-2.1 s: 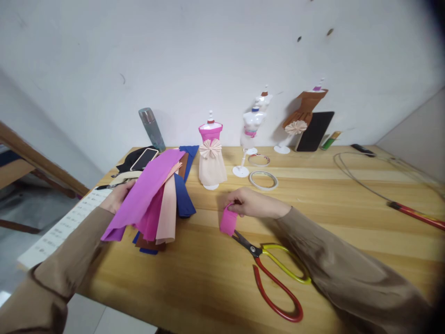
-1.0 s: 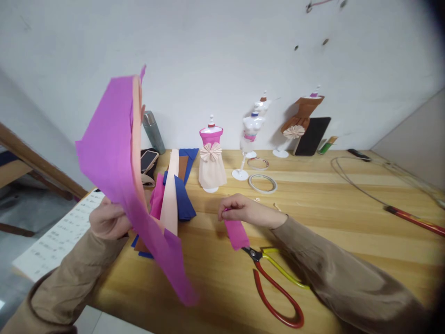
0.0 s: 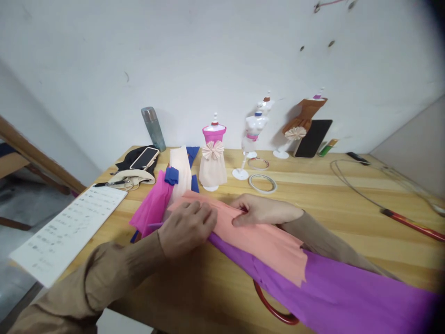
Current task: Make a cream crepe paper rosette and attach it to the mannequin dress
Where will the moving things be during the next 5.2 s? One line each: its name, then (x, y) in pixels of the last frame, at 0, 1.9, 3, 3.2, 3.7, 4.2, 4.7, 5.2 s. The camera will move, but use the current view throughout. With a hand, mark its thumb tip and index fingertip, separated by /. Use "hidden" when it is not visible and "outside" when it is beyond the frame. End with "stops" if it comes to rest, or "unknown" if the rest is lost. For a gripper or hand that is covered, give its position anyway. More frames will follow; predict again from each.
small pink crepe paper square: hidden hidden hidden hidden hidden hidden (261, 201) (230, 206)
purple crepe paper sheet: (327, 288) (162, 196) (160, 185) stops
salmon crepe paper sheet: (243, 232) (249, 225) (250, 227) (253, 228) (253, 247) (228, 232) (232, 270) (229, 288)
left hand: (207, 217)/(212, 210) (161, 186)/(157, 180) (185, 202)/(189, 195) (199, 201)/(196, 177) (226, 230)/(215, 229) (209, 215)/(206, 220) (228, 263)/(222, 252) (224, 200)/(222, 203)
right hand: (235, 225)/(242, 224) (232, 217)/(245, 215) (237, 216)/(247, 217) (239, 221)/(249, 220) (250, 235)/(258, 241) (256, 222)/(251, 223) (257, 182)/(248, 183) (233, 208)/(232, 196)

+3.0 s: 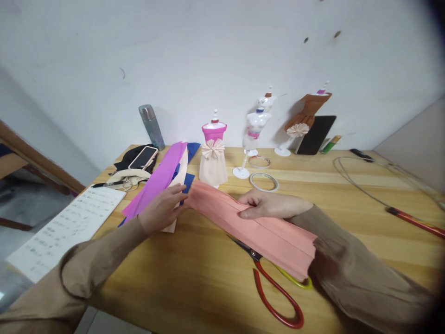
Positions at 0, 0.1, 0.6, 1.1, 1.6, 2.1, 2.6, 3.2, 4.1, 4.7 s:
small pink crepe paper square: hidden hidden hidden hidden (263, 201) (231, 206) (229, 193) (225, 192) (219, 190) (220, 192)
salmon crepe paper sheet: (252, 228) (255, 229) (255, 249) (229, 233) (234, 272) (231, 291) stops
left hand: (185, 203)/(189, 195) (199, 201)/(196, 176) (227, 231)/(216, 230) (210, 216)/(207, 221) (229, 266)/(223, 254) (225, 200)/(223, 203) (225, 191)/(220, 198) (213, 196)/(213, 200) (212, 189)/(207, 192) (212, 185)/(210, 189)
right hand: (239, 217)/(249, 218) (240, 223)/(251, 221) (252, 237)/(260, 243) (258, 222)/(253, 223) (259, 181)/(249, 183) (235, 208)/(233, 196) (230, 186)/(237, 188) (228, 186)/(237, 191) (227, 185)/(230, 185) (232, 184)/(230, 187)

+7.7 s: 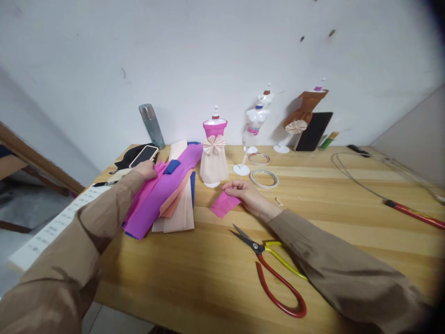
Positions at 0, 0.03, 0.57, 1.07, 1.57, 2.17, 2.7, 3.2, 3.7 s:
small pink crepe paper square: (225, 204) (224, 204) (224, 204) (224, 204) (220, 202) (279, 211) hidden hidden hidden
folded hot pink crepe paper: (149, 181) (149, 181) (149, 183) (132, 173) (147, 167) (226, 248) (214, 256) (213, 254) (212, 252)
left hand: (157, 176)/(154, 175) (157, 174)/(153, 173) (158, 183)/(157, 178) (146, 165)/(140, 165) (155, 164)/(162, 162) (237, 217)/(249, 236) (239, 228)/(254, 238) (241, 229)/(251, 239) (239, 226)/(252, 235)
right hand: (224, 192)/(223, 189) (224, 192)/(223, 189) (224, 193)/(223, 190) (224, 192)/(223, 190) (224, 190)/(225, 191) (261, 183)/(248, 185) (229, 199)/(220, 192) (214, 189)/(210, 186) (214, 182)/(209, 178)

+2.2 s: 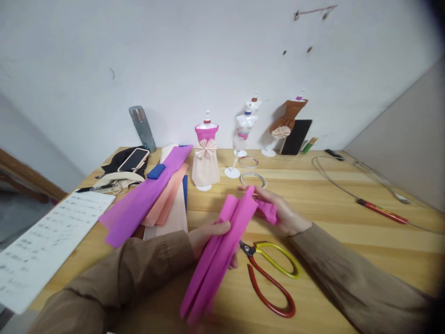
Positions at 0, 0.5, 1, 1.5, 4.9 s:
small pink crepe paper square: (268, 212) hidden hidden hidden (276, 207)
folded hot pink crepe paper: (219, 252) (207, 261) (206, 259) (206, 257) (232, 209)
mini mannequin with pink and cream dress: (206, 155) (206, 155) (209, 154) (209, 147) (207, 145)
left hand: (230, 220)/(241, 239) (232, 231)/(246, 241) (234, 232)/(243, 241) (232, 229)/(244, 238) (206, 174)/(214, 171)
right hand: (251, 186)/(239, 188) (222, 202)/(212, 195) (206, 192)/(202, 189) (206, 186)/(201, 181) (248, 197)/(246, 192)

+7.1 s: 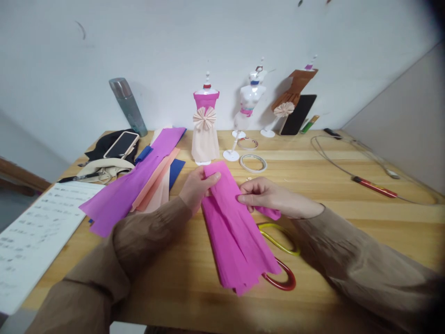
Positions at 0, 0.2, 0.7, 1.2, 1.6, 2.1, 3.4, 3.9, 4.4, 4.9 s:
small pink crepe paper square: (270, 213) (270, 220) (248, 190) (241, 189) (228, 189) (230, 184) (231, 184) (225, 196) stops
folded hot pink crepe paper: (235, 229) (236, 234) (173, 237) stops
right hand: (234, 200)/(249, 207) (234, 209)/(245, 214) (241, 179)/(236, 174) (239, 178)/(244, 175) (231, 188)/(229, 180) (238, 176)/(242, 181) (246, 179)/(243, 176) (241, 180)/(237, 178) (256, 183)/(248, 191) (259, 191)/(252, 195)

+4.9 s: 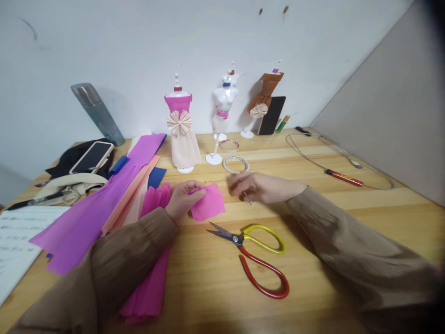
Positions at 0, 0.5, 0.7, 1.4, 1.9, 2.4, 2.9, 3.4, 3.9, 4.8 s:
small pink crepe paper square: (208, 202) (208, 204) (207, 207) (196, 205) (177, 200) (187, 203) (198, 205) (207, 208) (218, 201) (216, 208)
white tape roll: (236, 164) (235, 165) (233, 168) (219, 177) (222, 186) (214, 192) (202, 198) hidden hidden hidden
left hand: (210, 192)/(206, 192) (211, 193)/(206, 192) (210, 195)/(206, 195) (203, 195)/(199, 192) (199, 184)/(205, 172) (213, 205)/(202, 215) (196, 213)/(196, 213) (213, 200)/(217, 183) (212, 192)/(206, 185) (214, 194)/(208, 194)
right hand: (243, 195)/(237, 200) (239, 175)/(233, 176) (239, 174)/(237, 176) (232, 187)/(229, 184) (240, 192)/(235, 190) (229, 189)/(212, 183) (237, 181)/(219, 173) (212, 210)/(203, 184) (220, 193)/(222, 191) (215, 197)/(222, 199)

